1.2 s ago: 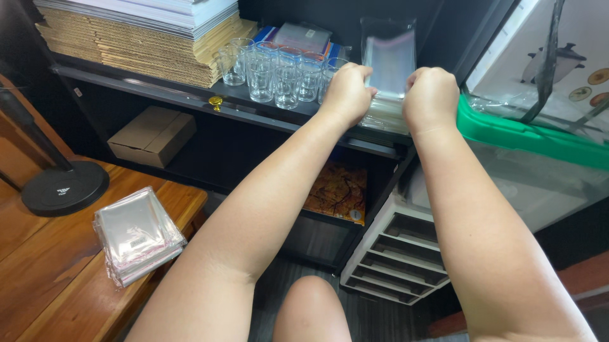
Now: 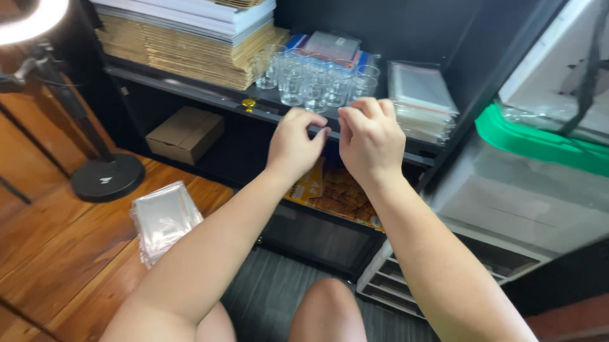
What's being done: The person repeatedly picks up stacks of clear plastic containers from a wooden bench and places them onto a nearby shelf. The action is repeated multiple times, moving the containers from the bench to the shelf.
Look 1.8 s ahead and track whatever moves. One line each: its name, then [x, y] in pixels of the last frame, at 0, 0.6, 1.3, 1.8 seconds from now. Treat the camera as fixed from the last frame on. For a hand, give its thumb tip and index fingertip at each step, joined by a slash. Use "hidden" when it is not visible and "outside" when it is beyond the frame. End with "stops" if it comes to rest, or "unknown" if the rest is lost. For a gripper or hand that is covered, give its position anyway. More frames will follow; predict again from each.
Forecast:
stack of clear plastic bags: [166, 218] [166, 218] [164, 219] [153, 219]
left hand: [327, 132]/[325, 124] [157, 235]/[155, 231] [146, 247]/[141, 241] [144, 245]/[140, 244]
right hand: [345, 119]/[343, 115] [240, 185]/[238, 183] [197, 232]/[201, 223] [178, 238]/[188, 224]

